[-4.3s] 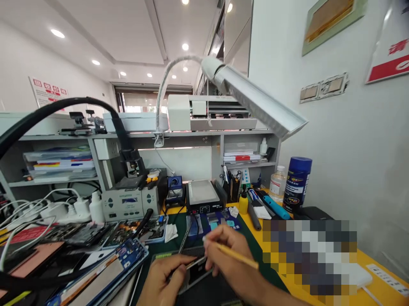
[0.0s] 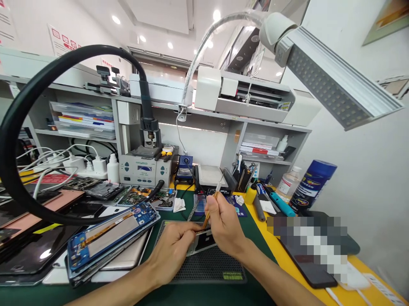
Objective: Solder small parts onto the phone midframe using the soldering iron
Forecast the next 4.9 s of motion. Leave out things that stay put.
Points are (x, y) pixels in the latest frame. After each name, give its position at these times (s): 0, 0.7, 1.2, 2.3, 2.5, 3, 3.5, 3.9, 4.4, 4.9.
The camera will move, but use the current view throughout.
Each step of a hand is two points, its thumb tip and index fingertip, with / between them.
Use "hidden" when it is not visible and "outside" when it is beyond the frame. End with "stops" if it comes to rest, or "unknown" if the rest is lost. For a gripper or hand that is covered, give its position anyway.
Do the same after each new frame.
gold-handled craft knife: (212, 202) (208, 209) (211, 207) (210, 209) (209, 208) (224, 198) (222, 197) stops
left hand: (195, 230)/(201, 248) (196, 230)/(208, 246) (196, 230)/(208, 245) (196, 229)/(207, 247) (195, 230)/(207, 248) (198, 229)/(211, 238) stops
right hand: (207, 199)/(207, 214) (203, 209)/(208, 222) (205, 206)/(208, 221) (205, 211)/(206, 226) (200, 214)/(205, 228) (223, 191)/(221, 206) (220, 189)/(218, 206) stops

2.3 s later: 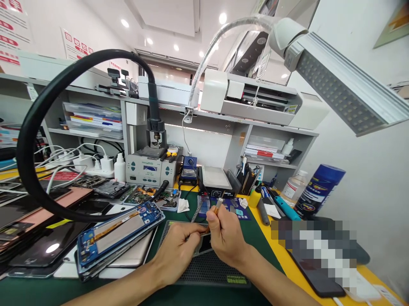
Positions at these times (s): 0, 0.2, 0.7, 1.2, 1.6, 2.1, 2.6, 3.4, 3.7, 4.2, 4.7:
gold-handled craft knife: (215, 211) (214, 210) (229, 200) (227, 199) stops
left hand: (200, 230)/(211, 248) (200, 231)/(211, 249) (202, 230)/(215, 239) (200, 231)/(213, 239) (201, 232)/(214, 239) (201, 231)/(214, 239) (203, 232)/(215, 239) (202, 231)/(212, 239) stops
right hand: (210, 212)/(211, 228) (205, 215)/(209, 229) (228, 192)/(226, 207) (225, 191)/(222, 207) stops

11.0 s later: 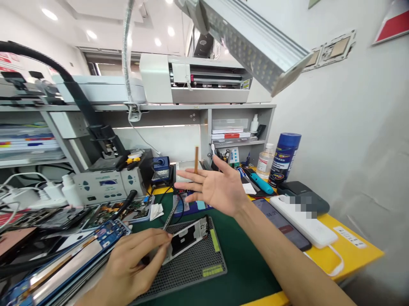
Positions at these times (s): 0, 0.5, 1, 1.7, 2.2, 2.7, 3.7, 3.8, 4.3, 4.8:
phone midframe: (183, 241) (177, 241) (173, 243) (178, 240) (173, 245) (174, 246) (174, 248) (176, 244) (178, 241) (168, 247)
gold-handled craft knife: (196, 168) (186, 190) (183, 196) (203, 175) (197, 197) stops
black soldering iron: (158, 174) (158, 174) (158, 174) (158, 174) (158, 174) (166, 169) (181, 158) (188, 160) (193, 191) (195, 196)
left hand: (166, 244)/(171, 243) (163, 239)/(169, 235) (163, 240)/(166, 238) (164, 244)/(177, 236) (161, 247)/(176, 240) (165, 248)/(173, 237) (161, 247)/(176, 238) (163, 247)/(178, 238) (165, 244)/(170, 231) (163, 249)/(172, 245)
right hand: (204, 160)/(184, 174) (170, 199)/(178, 210) (169, 211)/(177, 220) (191, 184)/(198, 195) (190, 191)/(194, 190) unknown

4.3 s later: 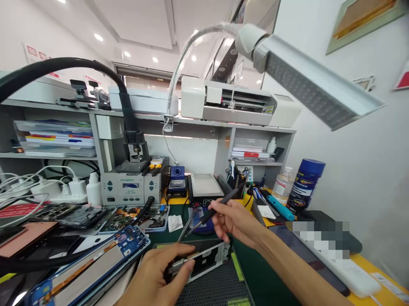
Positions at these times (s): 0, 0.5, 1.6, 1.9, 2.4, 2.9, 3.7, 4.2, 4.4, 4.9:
phone midframe: (201, 262) (194, 266) stops
black soldering iron: (216, 207) (227, 215) (230, 218) (230, 217) (230, 217) (231, 217) (238, 216) (248, 221) stops
left hand: (188, 263)/(191, 249) (189, 269)/(199, 265) (190, 270)/(203, 268) (188, 271)/(201, 270) (188, 271)/(200, 271) (189, 270)/(201, 271) (190, 270)/(202, 268) stops
right hand: (210, 199)/(208, 210) (208, 219)/(214, 227) (207, 219)/(214, 232) (206, 218)/(213, 231) (206, 219)/(213, 232) (206, 218)/(214, 232) (206, 227)/(216, 236) (211, 230)/(217, 242) (212, 227)/(216, 240) (211, 226)/(216, 243)

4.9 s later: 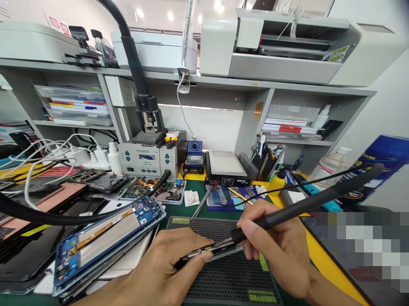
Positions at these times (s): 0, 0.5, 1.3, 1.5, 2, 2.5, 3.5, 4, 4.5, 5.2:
left hand: (209, 253)/(228, 258) (208, 253)/(228, 255) (208, 253)/(227, 255) (208, 252)/(228, 255) (207, 253)/(229, 256) (209, 253)/(229, 255) (205, 255)/(220, 247) (216, 258)/(221, 246) (206, 253)/(222, 253) (204, 253)/(222, 252)
right hand: (241, 215)/(245, 235) (240, 215)/(243, 236) (240, 215)/(242, 236) (240, 216)/(242, 235) (241, 218)/(242, 236) (241, 217)/(242, 237) (247, 209)/(253, 228) stops

